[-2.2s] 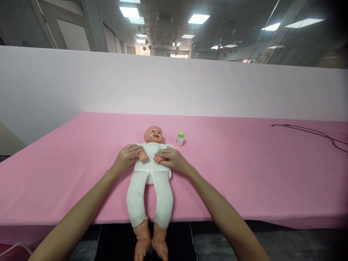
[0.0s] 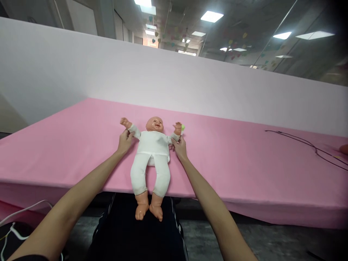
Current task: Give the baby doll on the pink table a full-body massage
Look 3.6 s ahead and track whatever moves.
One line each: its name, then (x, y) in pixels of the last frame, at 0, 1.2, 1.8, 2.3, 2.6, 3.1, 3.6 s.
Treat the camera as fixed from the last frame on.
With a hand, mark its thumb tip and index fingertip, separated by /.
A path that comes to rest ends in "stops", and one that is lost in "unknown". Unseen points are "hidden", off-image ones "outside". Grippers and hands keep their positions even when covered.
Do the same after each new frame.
left hand: (134, 132)/(134, 133) (137, 133)/(139, 133) (132, 130)/(131, 132) (141, 138)/(146, 137) (134, 130)/(132, 131) (142, 138)/(147, 137) unknown
right hand: (171, 138)/(173, 137) (169, 140)/(170, 138) (170, 139)/(171, 138) (166, 144)/(164, 139) (170, 138)/(170, 138) (166, 145)/(163, 140) (182, 133)/(183, 133)

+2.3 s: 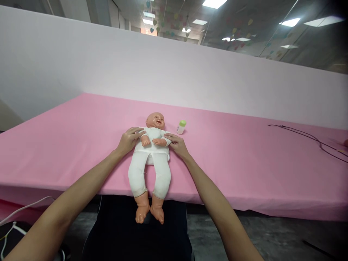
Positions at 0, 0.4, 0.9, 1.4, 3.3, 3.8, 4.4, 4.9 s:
left hand: (139, 135)/(145, 134) (132, 127)/(130, 128) (141, 136)/(146, 135) unknown
right hand: (167, 142)/(164, 136) (171, 135)/(171, 134) (166, 142)/(163, 137) (183, 129)/(184, 129) (164, 124)/(166, 112) (132, 131)/(138, 111) (165, 136)/(164, 138) (168, 133)/(167, 128)

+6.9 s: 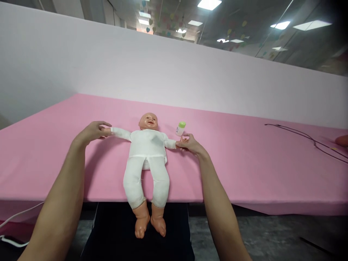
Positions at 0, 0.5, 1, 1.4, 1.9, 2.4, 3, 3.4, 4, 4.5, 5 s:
left hand: (116, 133)/(112, 128) (130, 122)/(129, 124) (134, 120)/(132, 129) (133, 130)/(133, 128) (134, 130)/(135, 131) (132, 134)/(133, 132) (135, 124)/(133, 130) (133, 130)/(134, 129) (134, 125)/(132, 132) (132, 135)/(133, 133) (135, 127)/(136, 127)
right hand: (176, 141)/(182, 136) (170, 135)/(171, 128) (166, 125)/(164, 128) (168, 130)/(167, 128) (169, 134)/(167, 132) (169, 135)/(166, 132) (167, 130)/(166, 132) (169, 135)/(167, 131) (167, 134)/(165, 135) (170, 142)/(167, 135) (167, 135)/(167, 136)

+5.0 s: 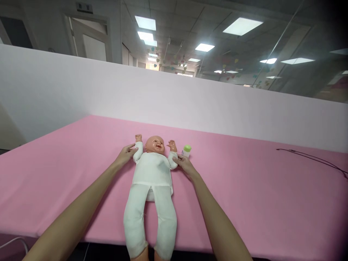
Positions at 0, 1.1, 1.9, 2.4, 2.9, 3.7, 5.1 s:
right hand: (172, 159)/(171, 160) (187, 152)/(187, 153) (193, 149)/(193, 147) (188, 151)/(185, 145) (170, 150)/(174, 135) (155, 169)/(152, 155) (151, 176)/(151, 163)

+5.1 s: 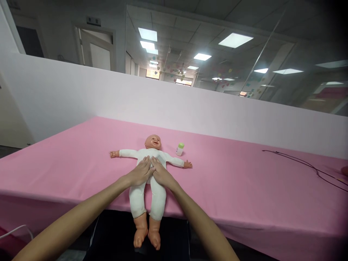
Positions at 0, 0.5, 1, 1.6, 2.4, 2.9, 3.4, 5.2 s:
left hand: (154, 167)/(152, 158) (150, 164)/(146, 157) (140, 172)/(140, 166) (132, 241)/(142, 232) (122, 198)/(126, 196) (141, 166)/(143, 163) (117, 220)/(122, 212) (115, 223)/(119, 214)
right hand: (150, 165)/(150, 157) (154, 163)/(156, 156) (171, 159)/(169, 158) (183, 156)/(186, 162) (181, 149)/(181, 153) (163, 151)/(164, 156) (182, 151)/(184, 158) (184, 153)/(185, 160)

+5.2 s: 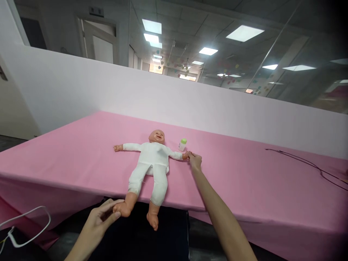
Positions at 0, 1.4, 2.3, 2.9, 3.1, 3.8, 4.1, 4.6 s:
left hand: (121, 209)/(125, 202) (144, 148)/(141, 152) (144, 153)/(145, 153) (122, 214)/(125, 204) (120, 203)/(124, 197) unknown
right hand: (187, 148)/(188, 155) (162, 146)/(164, 150) (164, 149)/(165, 153) (189, 153)/(190, 156) (190, 157)/(191, 158) (164, 223)/(172, 198) (185, 193)/(185, 185) (163, 157)/(163, 153)

